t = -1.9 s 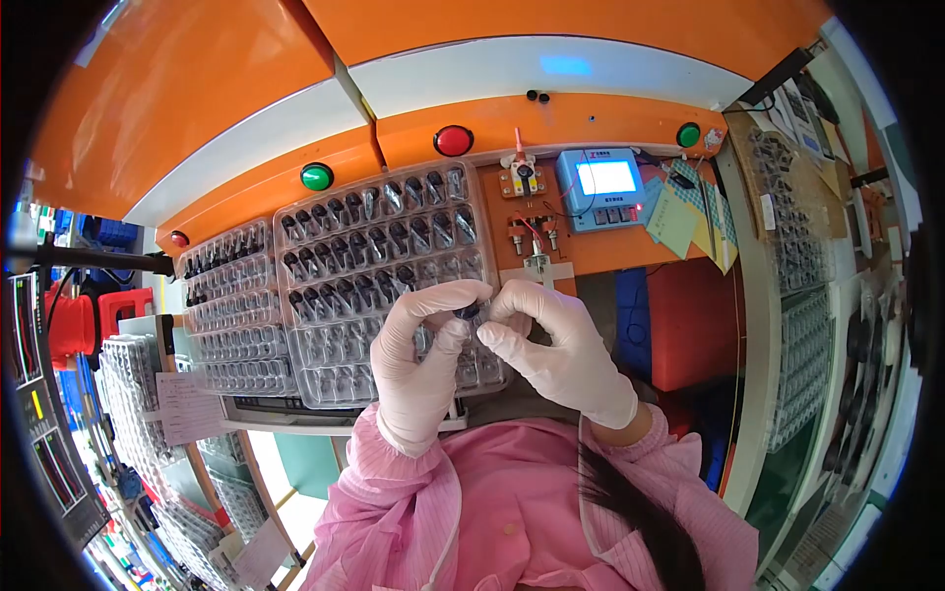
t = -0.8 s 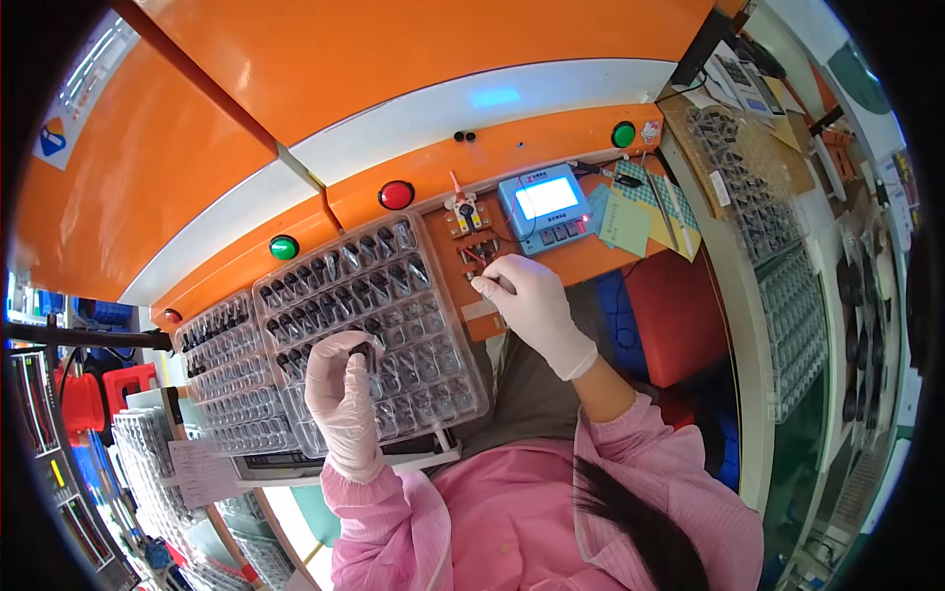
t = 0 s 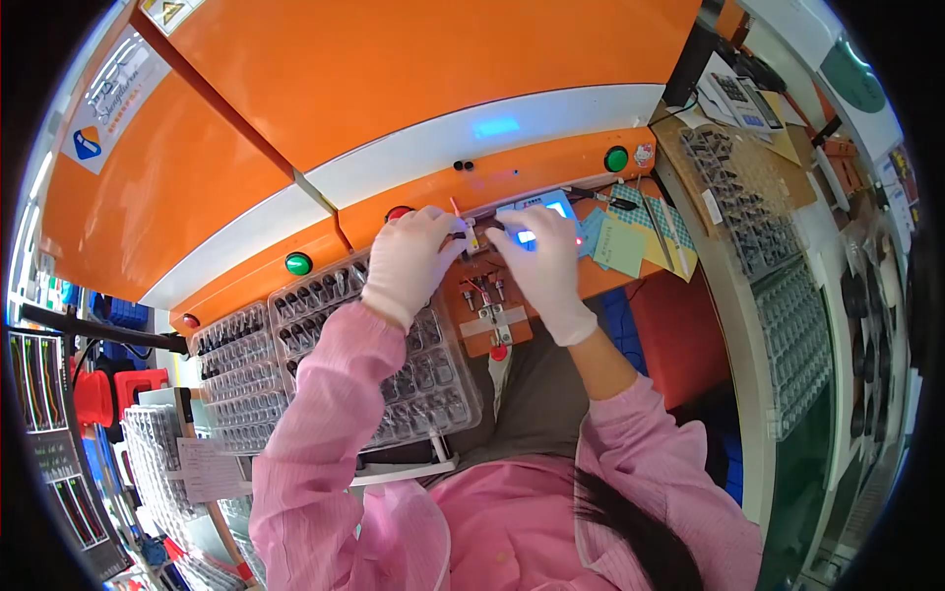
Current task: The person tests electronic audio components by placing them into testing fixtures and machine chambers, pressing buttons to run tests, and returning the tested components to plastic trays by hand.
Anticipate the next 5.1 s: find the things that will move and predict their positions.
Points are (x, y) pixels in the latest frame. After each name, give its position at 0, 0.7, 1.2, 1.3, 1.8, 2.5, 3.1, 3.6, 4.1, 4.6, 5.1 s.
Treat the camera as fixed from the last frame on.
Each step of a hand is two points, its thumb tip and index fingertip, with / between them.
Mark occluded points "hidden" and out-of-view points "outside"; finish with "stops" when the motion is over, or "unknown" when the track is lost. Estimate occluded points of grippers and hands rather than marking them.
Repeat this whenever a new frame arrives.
black earbud: (458, 235) (468, 232) (467, 232) hidden hidden hidden hidden (421, 157) (416, 99) (412, 57) (412, 53)
black earbud: (492, 225) (485, 312) (509, 263) (510, 264) (503, 348) (495, 278) (506, 338) (566, 228) hidden hidden hidden
left hand: (457, 244)/(453, 228) (465, 237)/(459, 227) (465, 237)/(460, 228) (468, 237)/(463, 228) (469, 240)/(465, 228) (467, 237)/(461, 228) (466, 235)/(459, 230) (425, 163)/(427, 149) (405, 80)/(404, 65) (405, 64)/(405, 57) (404, 62)/(405, 54)
right hand: (496, 238)/(504, 227) (488, 309)/(485, 294) (516, 258)/(504, 258) (518, 259)/(507, 257) (516, 338)/(513, 328) (502, 267)/(494, 263) (517, 322)/(512, 321) (573, 228)/(569, 199) (539, 66)/(538, 45) outside outside/(522, 7)

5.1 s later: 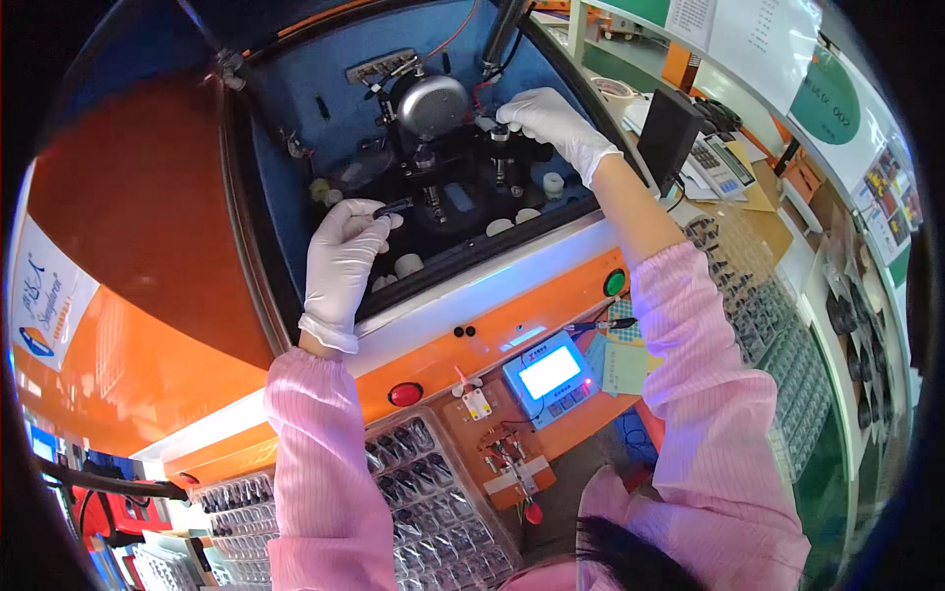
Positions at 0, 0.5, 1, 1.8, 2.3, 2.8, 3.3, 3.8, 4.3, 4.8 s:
black earbud: (393, 208) (374, 208) (360, 207) (416, 109) (422, 146) hidden hidden hidden hidden hidden
left hand: (386, 222)/(385, 210) (368, 221)/(370, 214) (362, 215)/(366, 206) (412, 114)/(417, 116) (415, 152)/(408, 145) (427, 154)/(398, 141) (397, 379)/(392, 375) (394, 390)/(388, 382) (484, 567)/(461, 547) (228, 534)/(224, 532)
right hand: (497, 114)/(506, 125) (493, 124)/(512, 123) (522, 94)/(529, 115) (539, 100)/(538, 112) (539, 100)/(537, 110) (542, 101)/(535, 107) (617, 146)/(596, 138) (617, 267)/(621, 267) outside/(416, 548) (505, 520)/(481, 498)

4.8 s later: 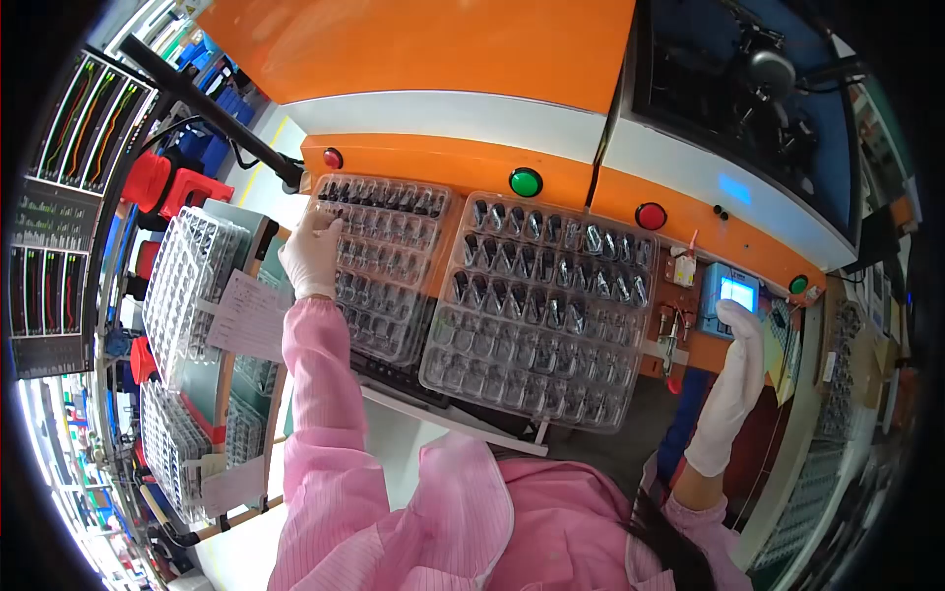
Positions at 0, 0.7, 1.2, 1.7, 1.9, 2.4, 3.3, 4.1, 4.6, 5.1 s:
black earbud: (576, 313) (576, 313) (576, 313) (580, 309) (582, 308) (616, 374) (630, 369) (635, 366) (636, 370) (650, 396)
left hand: (340, 225)/(334, 222) (384, 232)/(399, 192) (460, 267)/(475, 250) (552, 311)/(567, 302) (559, 314)/(576, 301) (611, 376)/(628, 351) (621, 374)/(645, 352) (627, 371)/(648, 350) (631, 374)/(641, 355) (649, 399)/(666, 366)
right hand: (739, 342)/(723, 316) (768, 351)/(748, 346) (672, 339)/(669, 332) (595, 309)/(587, 302) (595, 315)/(595, 304) (643, 381)/(657, 361) (651, 387)/(657, 383) (649, 383)/(654, 374) (646, 389)/(647, 376) (671, 390)/(659, 366)

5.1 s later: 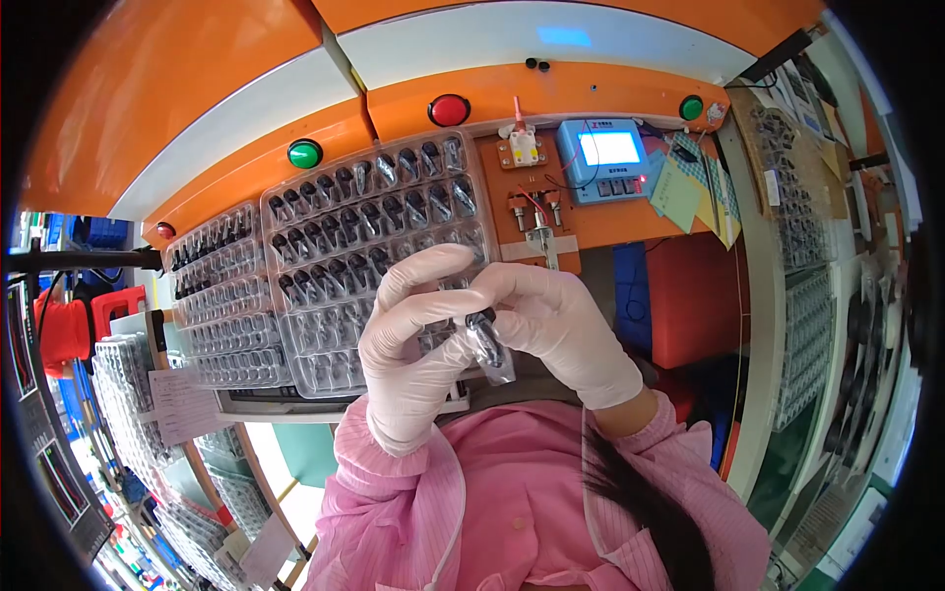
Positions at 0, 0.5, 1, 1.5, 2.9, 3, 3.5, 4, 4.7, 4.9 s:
black earbud: (483, 334) (529, 140) (525, 146) (525, 146) (525, 146) (525, 146) (525, 146) (525, 146) (534, 145) (543, 135)
black earbud: (381, 262) (381, 262) (381, 262) (381, 262) (315, 275) (321, 279) (341, 284) (401, 291) (492, 221) (517, 152)
red-handled toggle clamp lever: (536, 207) (536, 207) (536, 207) (544, 237) (537, 196) (537, 196) (543, 230) (558, 285) stops
left hand: (485, 337)/(475, 292) (378, 310)/(371, 267) (336, 299)/(331, 271) (367, 276)/(358, 261) (317, 286)/(318, 251) (325, 289)/(323, 249) (342, 298)/(341, 256) (402, 296)/(384, 264) (487, 235)/(490, 204) (514, 158)/(512, 138)
right hand: (494, 321)/(472, 293) (535, 144)/(546, 136) (557, 203)/(563, 185) (544, 232)/(547, 222) (554, 250)/(560, 240) (553, 250)/(560, 240) (546, 236)/(552, 228) (569, 297)/(572, 289) (535, 147)/(541, 131) (547, 145)/(558, 128)

